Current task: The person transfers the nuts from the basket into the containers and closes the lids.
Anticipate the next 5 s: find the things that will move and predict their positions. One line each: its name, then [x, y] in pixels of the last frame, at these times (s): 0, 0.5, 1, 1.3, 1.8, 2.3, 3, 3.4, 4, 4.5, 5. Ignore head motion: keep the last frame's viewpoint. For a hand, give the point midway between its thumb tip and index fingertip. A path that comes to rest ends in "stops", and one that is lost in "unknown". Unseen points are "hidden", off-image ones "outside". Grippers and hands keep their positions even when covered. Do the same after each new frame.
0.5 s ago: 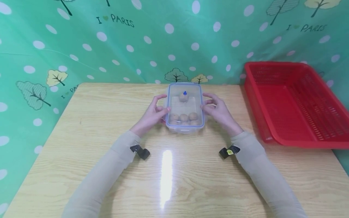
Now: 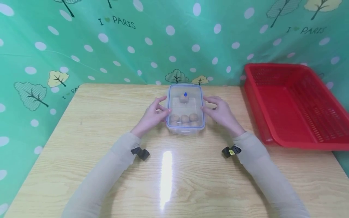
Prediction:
left hand: [166, 103] [166, 103] [167, 104] [167, 106] [167, 106] [167, 107] [167, 108] [168, 113] [167, 108] stops

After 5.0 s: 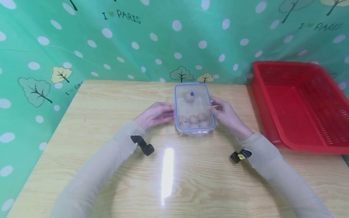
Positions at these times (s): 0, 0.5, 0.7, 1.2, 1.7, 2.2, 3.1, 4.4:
left hand: [173, 108] [172, 108] [172, 107] [181, 111] [178, 105] [185, 84] [188, 87] [190, 86]
right hand: [208, 101] [208, 101] [208, 100] [210, 100] [211, 100] [208, 101] [207, 103] [193, 122]

